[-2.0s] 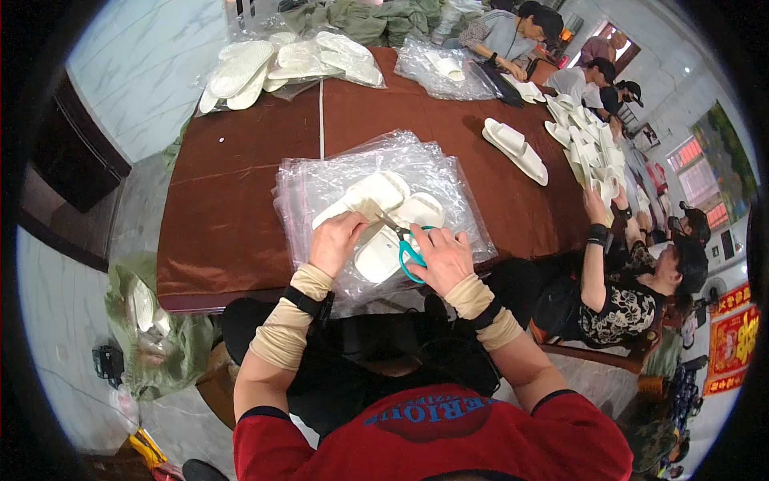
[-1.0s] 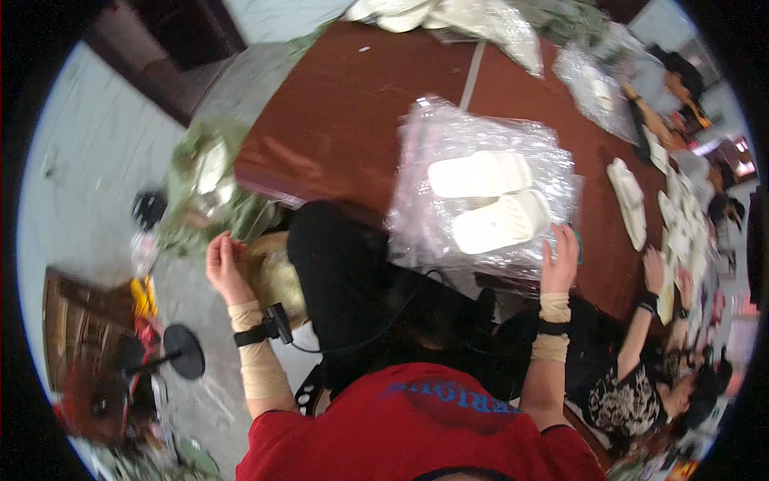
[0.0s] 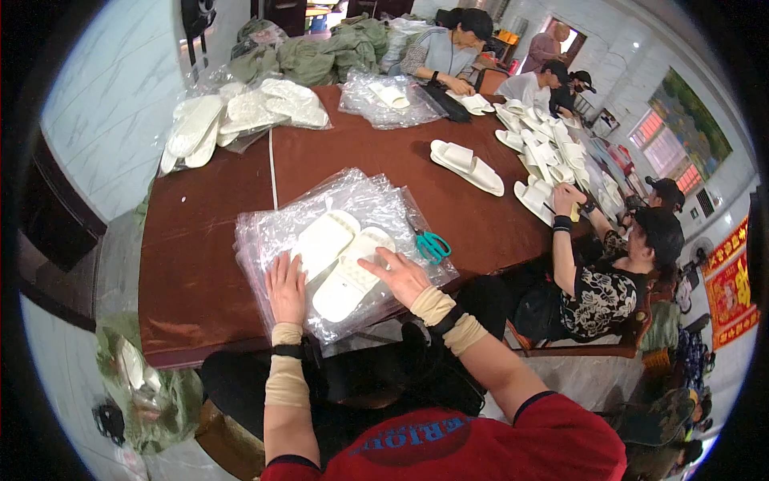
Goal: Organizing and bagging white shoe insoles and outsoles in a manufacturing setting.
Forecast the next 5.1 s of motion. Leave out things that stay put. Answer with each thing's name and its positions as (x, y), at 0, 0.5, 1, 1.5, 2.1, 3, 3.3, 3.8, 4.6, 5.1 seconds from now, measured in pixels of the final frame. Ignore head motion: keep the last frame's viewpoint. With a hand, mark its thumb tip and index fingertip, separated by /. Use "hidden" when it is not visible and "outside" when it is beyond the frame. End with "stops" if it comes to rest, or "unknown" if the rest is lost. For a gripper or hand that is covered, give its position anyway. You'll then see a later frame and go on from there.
white slipper: (324, 244) (324, 244) (324, 244) (324, 244) (342, 225) (430, 130) stops
white slipper: (352, 275) (338, 276) (300, 304) (295, 259) (301, 258) (415, 133) stops
stack of clear plastic bags: (339, 253) (339, 253) (339, 253) (339, 253) (339, 253) (339, 253) (339, 253) (341, 253) (338, 252) (323, 237)
left hand: (304, 276)/(298, 258) (302, 273)/(286, 255) (301, 276)/(280, 256) (305, 276)/(287, 257) (305, 277)/(290, 257) (306, 277)/(286, 257) (290, 273)/(277, 257) (271, 273)/(244, 260) (275, 262)/(266, 262) (247, 251)/(243, 245)
right hand: (395, 275)/(362, 262) (376, 263)/(368, 264) (307, 298)/(309, 289) (300, 231)/(311, 228) (310, 229)/(322, 222) (387, 256)/(377, 230) (394, 281)/(387, 255) (416, 262)/(420, 238) (424, 252)/(430, 237) (433, 224)/(434, 218)

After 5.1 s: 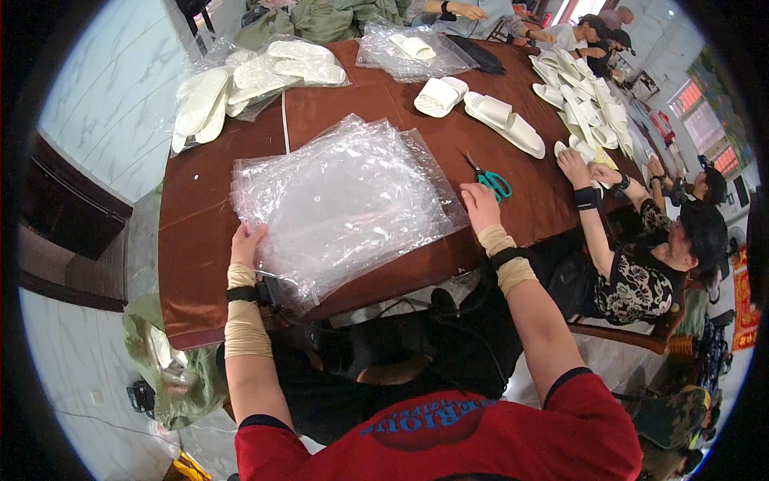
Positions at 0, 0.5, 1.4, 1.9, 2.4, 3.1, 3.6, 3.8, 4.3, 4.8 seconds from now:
stack of clear plastic bags: (346, 207) (341, 203) (334, 206) (334, 209) (330, 203) (327, 208) (328, 210) (336, 210) stops
left hand: (267, 226)/(263, 219) (265, 216)/(262, 217) (254, 225)/(261, 226) (261, 228)/(227, 208) (295, 247)/(288, 238) (305, 256)/(293, 231) (299, 255)/(289, 230) (319, 251)/(299, 212) (323, 256)/(301, 219) (322, 250)/(302, 214)
right hand: (467, 191)/(468, 184) (401, 183)/(418, 173) (400, 170)/(403, 143) (412, 162)/(422, 127) (421, 176)/(405, 156) (399, 163)/(393, 138) (401, 167)/(399, 141) (371, 175)/(360, 146) (400, 175)/(393, 151) (538, 233)/(534, 218)

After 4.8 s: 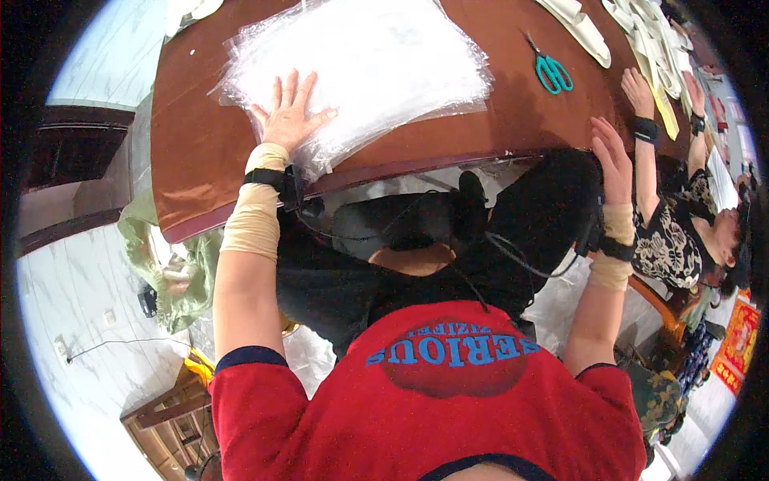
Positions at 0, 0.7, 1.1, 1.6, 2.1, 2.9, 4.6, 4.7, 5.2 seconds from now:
brown padded chair: hidden hidden (474, 365) (443, 361) (445, 379) (445, 354) hidden hidden hidden
left hand: (336, 112)/(314, 71) (345, 118)/(322, 75) (343, 131)/(319, 84) (339, 132)/(322, 83) unknown
right hand: (598, 138)/(596, 121) (626, 231)/(630, 215) (545, 349)/(562, 339) (425, 387)/(446, 385) (429, 400)/(439, 400) (514, 310)/(533, 296) (425, 57)/(427, 32) (425, 57)/(427, 32) (426, 50)/(428, 25)

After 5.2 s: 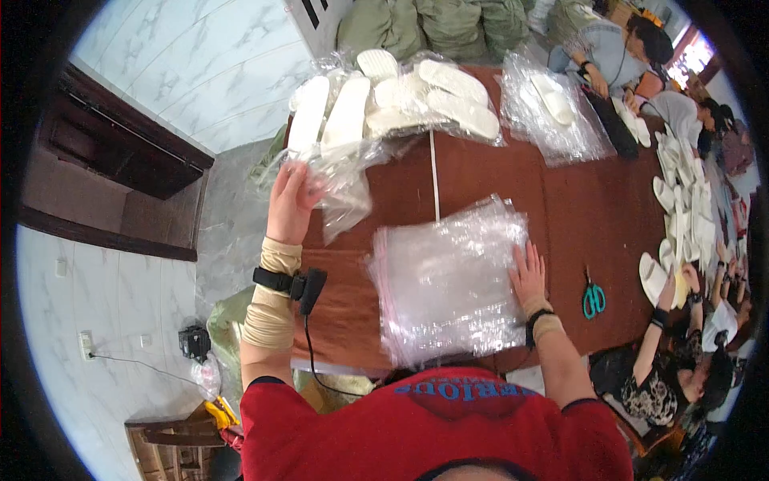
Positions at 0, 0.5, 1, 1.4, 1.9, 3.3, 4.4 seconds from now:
white slipper: (336, 168) (338, 181) (338, 181) (338, 181) (336, 221) (386, 256) (381, 279)
white slipper: (345, 198) (358, 219) (358, 219) (361, 216) (349, 295) (369, 321) (367, 337)
clear plastic zip bag: (334, 180) (399, 194) (399, 194) (401, 192) (422, 226) (470, 263) (480, 291)
left hand: (305, 170)/(308, 163) (317, 253)/(300, 236) (351, 225)/(331, 214) (338, 208)/(340, 207) (281, 215)/(255, 157) (349, 352)/(336, 324) (433, 337)/(417, 311)
right hand: (512, 271)/(518, 248) (483, 245)/(478, 221) (543, 282)/(532, 254) (461, 215)/(444, 206) (558, 132)/(541, 142) (536, 268)/(535, 264) (540, 298)/(545, 279)

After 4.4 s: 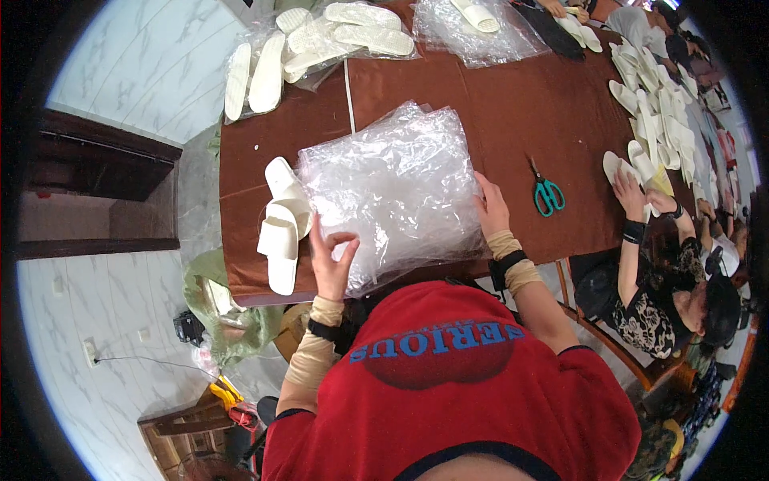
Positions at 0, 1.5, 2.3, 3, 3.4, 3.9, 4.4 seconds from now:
teal-handled scissors: (546, 191) (546, 191) (539, 191) (507, 147) (521, 129) (454, 178) (454, 178)
white slipper: (286, 188) (280, 186) (506, 135) (502, 131) (500, 128) stops
white slipper: (281, 247) (252, 223) (432, 121) (435, 115) (457, 129) (437, 132) (453, 134)
left hand: (350, 241)/(329, 216) (248, 199)/(249, 198) (463, 140)/(466, 135) (481, 118)/(479, 118) (459, 89)/(462, 86) (223, 225)/(220, 216) (256, 353)/(252, 351)
right hand: (479, 198)/(479, 175) (450, 200)/(446, 174) (542, 212)/(549, 192) (504, 172)/(520, 139) (520, 144)/(536, 124) (462, 156)/(460, 141) (484, 126)/(478, 109)

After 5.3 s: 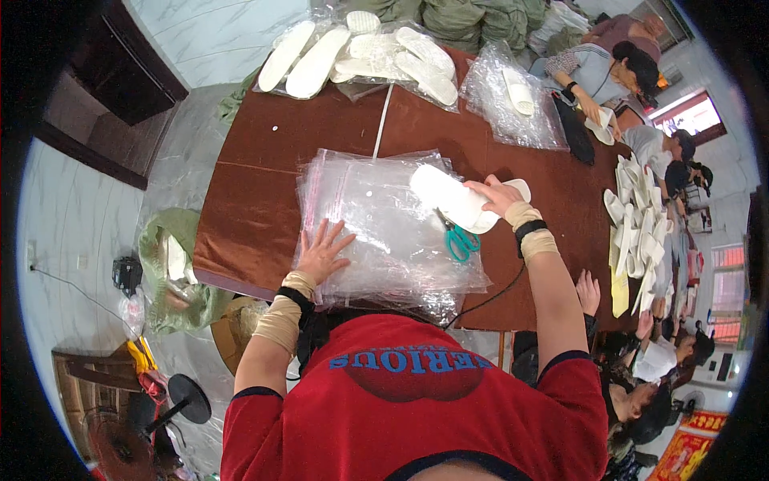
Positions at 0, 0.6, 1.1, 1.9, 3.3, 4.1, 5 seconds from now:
white slipper: (511, 192) (597, 247) stops
white slipper: (454, 198) (558, 257) stops
clear plastic zip bag: (425, 66) (425, 66) (425, 66) (434, 67) (392, 247) (392, 243) (396, 241)
pair of white slippers: (425, 65) (425, 65) (425, 65) (430, 63) (406, 243) stops
left hand: (348, 263)/(353, 236) (339, 268)/(344, 240) (335, 224)/(338, 205) (418, 62)/(422, 58) (369, 260)/(375, 226) (327, 223)/(329, 225) (400, 255)/(419, 236)
right hand: (488, 208)/(468, 185) (465, 234)/(461, 217) (441, 237)/(439, 215) (433, 249)/(433, 227) (451, 256)/(456, 254) (444, 256)/(457, 233) (439, 260)/(454, 238)

